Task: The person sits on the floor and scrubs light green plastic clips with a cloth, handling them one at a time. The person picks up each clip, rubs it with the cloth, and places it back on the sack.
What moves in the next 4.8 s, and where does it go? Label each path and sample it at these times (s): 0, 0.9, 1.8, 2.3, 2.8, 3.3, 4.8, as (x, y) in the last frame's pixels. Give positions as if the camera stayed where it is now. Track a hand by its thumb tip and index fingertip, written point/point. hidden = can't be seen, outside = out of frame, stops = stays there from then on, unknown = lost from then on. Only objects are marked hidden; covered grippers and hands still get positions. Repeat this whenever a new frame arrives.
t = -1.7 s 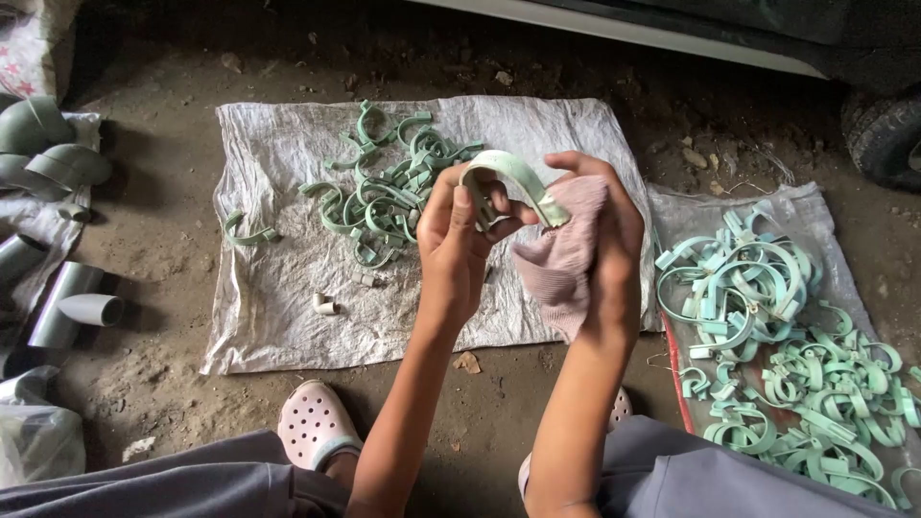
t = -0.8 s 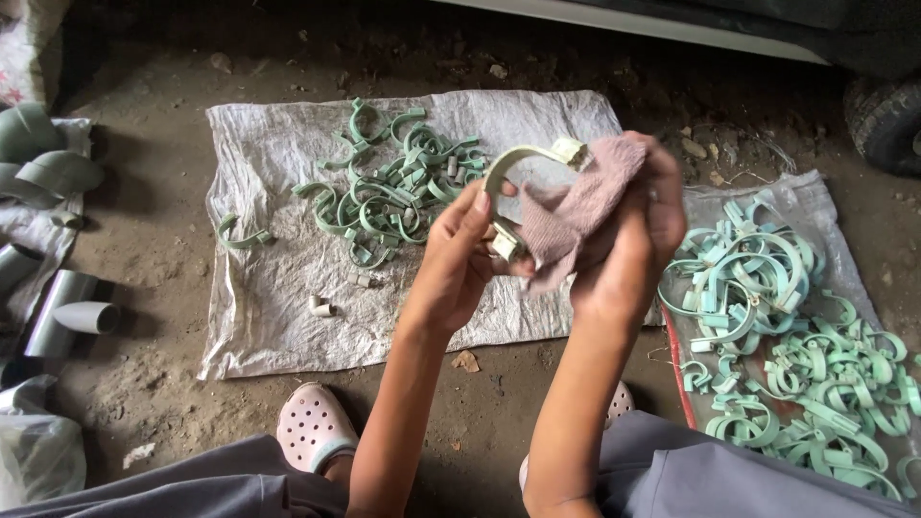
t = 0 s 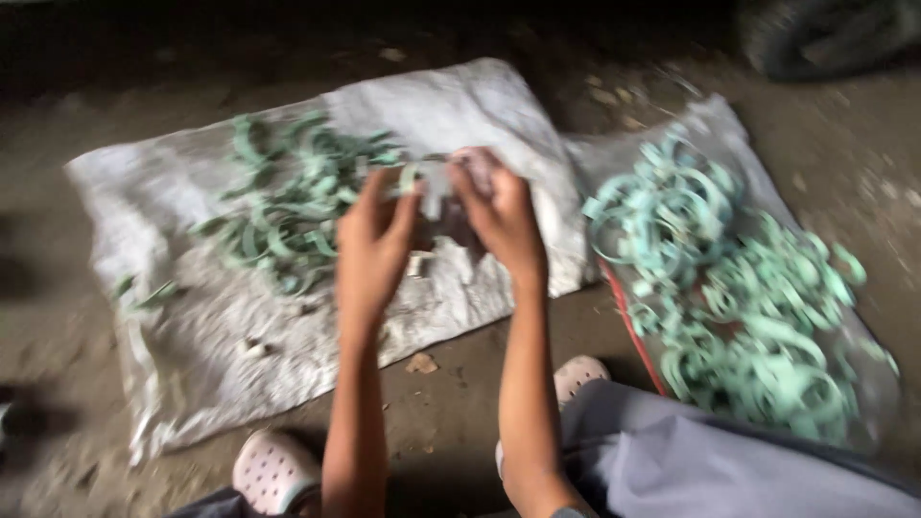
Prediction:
pink cloth: (460, 201) (697, 326) (666, 243) (444, 161) (329, 222) (362, 218) (293, 204)
light green plastic clip: (419, 173) (685, 300) hidden hidden hidden hidden hidden
light green plastic clip: hidden hidden hidden hidden hidden (371, 217) (101, 203)
left hand: (420, 189)/(412, 172) (646, 231)/(649, 216) (562, 254)/(572, 238) (541, 300)/(558, 235) (471, 260)/(479, 193) (537, 307)/(541, 233) (134, 238)/(127, 160)
right hand: (450, 166)/(448, 167) (745, 291)/(735, 288) (717, 256)/(699, 222) (439, 179)/(440, 150) (319, 264)/(318, 257) (381, 214)/(380, 211) (312, 132)/(312, 114)

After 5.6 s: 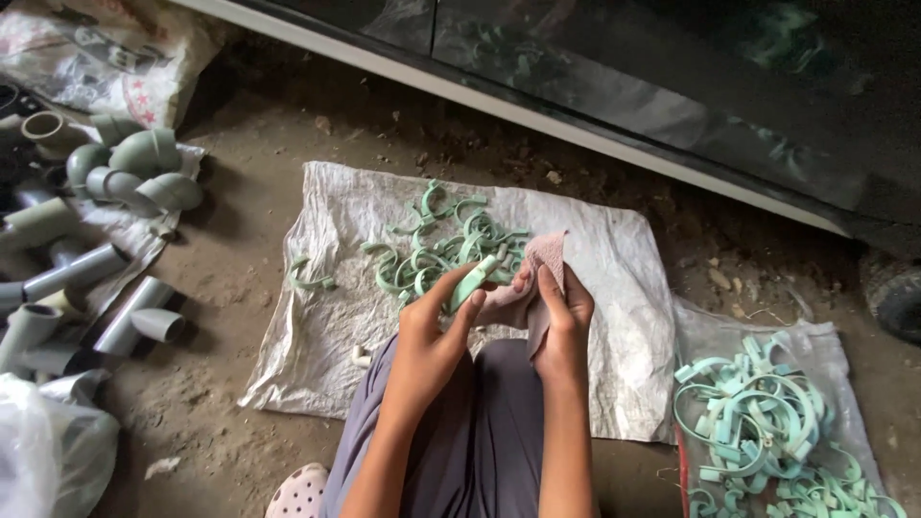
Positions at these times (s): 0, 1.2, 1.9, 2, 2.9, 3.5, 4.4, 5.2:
pink cloth: (535, 281) (529, 283) (516, 277) (512, 276) (511, 272) (492, 283) (478, 294) (513, 311)
light green plastic clip: (473, 281) (509, 271) (484, 267) (483, 268) (482, 272) (472, 277) (464, 277) (504, 245)
left hand: (480, 297)/(484, 268) (483, 290)/(492, 269) (467, 286)/(468, 264) (466, 287)/(468, 266) (461, 286)/(466, 269) (458, 285)/(468, 270) (460, 291)/(475, 276) (462, 282)/(467, 246)
right hand: (542, 264)/(529, 271) (542, 248)/(529, 248) (518, 265)/(503, 271) (516, 267)/(504, 260) (511, 280)/(499, 275) (503, 283)/(485, 258) (482, 295)/(465, 268) (507, 280)/(508, 289)

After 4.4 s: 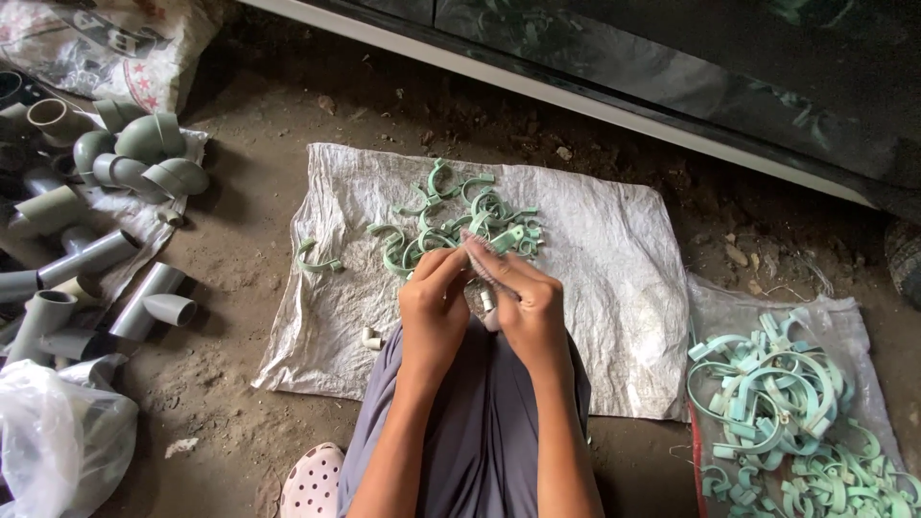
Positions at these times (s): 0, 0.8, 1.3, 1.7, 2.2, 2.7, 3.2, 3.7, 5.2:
pink cloth: (484, 270) (520, 287) (502, 303) (512, 278) (504, 288) (506, 294) (524, 278) (523, 284) (499, 276)
light green plastic clip: (469, 253) (511, 220) (502, 248) (486, 263) (480, 271) (489, 271) (501, 259) (501, 262) (482, 276)
left hand: (465, 268)/(480, 252) (467, 258)/(471, 221) (484, 271)/(481, 242) (492, 273)/(485, 249) (489, 277)/(490, 264) (496, 274)/(496, 263) (500, 274)/(500, 256) (498, 278)/(500, 256) (480, 280)/(489, 266)
right hand: (488, 272)/(470, 244) (513, 256)/(515, 266) (492, 262)/(488, 273) (506, 257)/(501, 248) (484, 271)/(483, 263) (495, 272)/(494, 269) (515, 252)/(513, 257) (527, 251)/(520, 254) (517, 274)/(493, 272)

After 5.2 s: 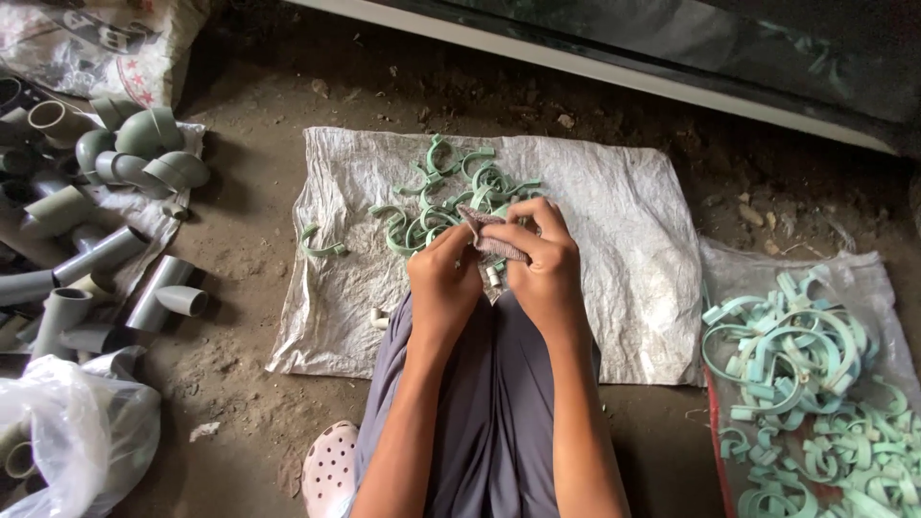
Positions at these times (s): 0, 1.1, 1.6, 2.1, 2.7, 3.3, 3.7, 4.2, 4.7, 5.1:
pink cloth: (492, 239) (549, 228) (514, 225) (499, 238) (544, 229) (531, 237) (526, 258) (521, 270) (546, 243) (515, 218)
light green plastic clip: (476, 240) (505, 220) (487, 221) (483, 226) (497, 204) (496, 213) (498, 221) (496, 224) (561, 160) (464, 223)
left hand: (476, 246)/(483, 230) (496, 242)/(491, 217) (490, 238)/(483, 215) (492, 241)/(486, 214) (464, 218)/(474, 206) (475, 226)/(478, 208) (483, 230)/(486, 213) (472, 224)/(480, 209) (505, 235)/(509, 206) (484, 229)/(493, 215)
right hand: (512, 236)/(485, 235) (568, 205)/(560, 197) (520, 213)/(504, 224) (523, 219)/(506, 227) (576, 204)/(571, 210) (531, 222)/(536, 221) (526, 219)/(529, 244) (526, 228)/(526, 248) (596, 211)/(574, 237) (523, 225)/(525, 233)

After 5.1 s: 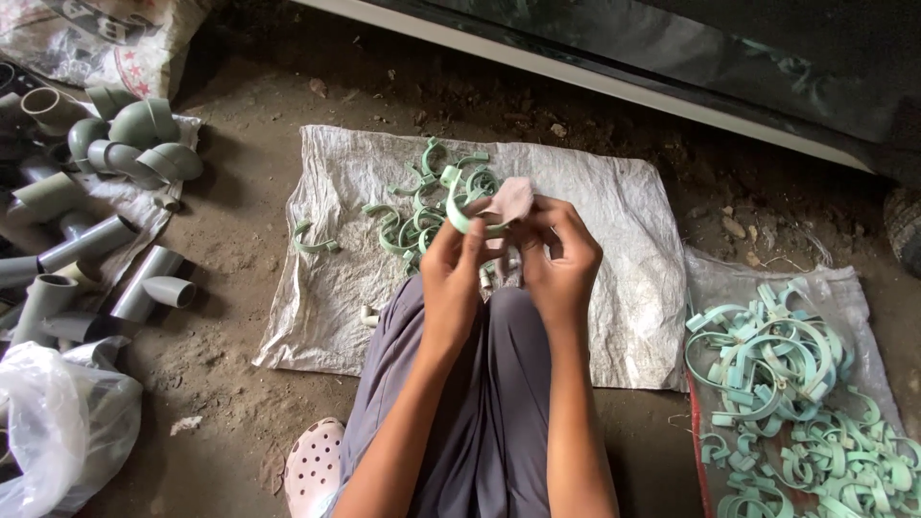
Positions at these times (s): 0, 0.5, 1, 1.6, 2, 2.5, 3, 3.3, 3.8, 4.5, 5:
pink cloth: (508, 209) (559, 219) (538, 229) (501, 272) (516, 260) (553, 252) (555, 251) (577, 251) (513, 261) (489, 262) (496, 270)
light green plastic clip: (459, 213) (496, 206) (501, 224) (476, 231) (499, 203) (524, 196) (528, 196) (459, 176) (510, 185) stops
left hand: (478, 218)/(486, 206) (480, 228)/(491, 205) (490, 235)/(503, 221) (465, 227)/(486, 234) (458, 213)/(465, 186) (487, 246)/(498, 229) (508, 256)/(505, 229) (431, 209)/(441, 207) (475, 220)/(491, 214) (468, 220)/(479, 216) (468, 219)/(480, 217)
right hand: (516, 216)/(517, 224) (613, 203)/(615, 208) (528, 232)/(535, 222) (495, 235)/(518, 266) (534, 216)/(535, 253) (596, 217)/(582, 266) (602, 212)/(583, 261) (631, 201)/(601, 217) (520, 223)/(514, 208) (486, 239)/(460, 235) (498, 236)/(474, 226)

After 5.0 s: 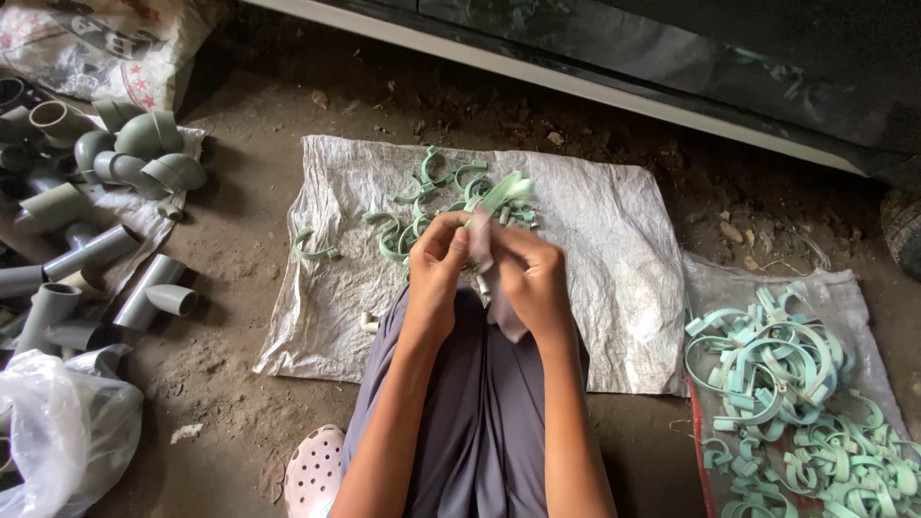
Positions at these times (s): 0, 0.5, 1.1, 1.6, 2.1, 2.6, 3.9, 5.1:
pink cloth: (492, 270) (508, 277) (528, 271) (524, 278) (527, 289) (530, 285) (509, 307) (542, 278)
light green plastic clip: (502, 193) (514, 204) (552, 212) (542, 210) (544, 213) (547, 214) (529, 237) (493, 233)
left hand: (465, 222)/(476, 220) (479, 228)/(494, 228) (505, 248)/(507, 240) (497, 242)/(500, 232) (507, 250)/(509, 241) (500, 248)/(507, 244) (497, 264)/(504, 255) (462, 254)/(476, 246)
right hand: (493, 238)/(470, 228) (508, 222)/(516, 215) (535, 207)/(553, 220) (535, 210)/(536, 224) (512, 220)/(518, 231) (531, 214)/(531, 231) (497, 234)/(497, 279) (587, 213)/(564, 246)

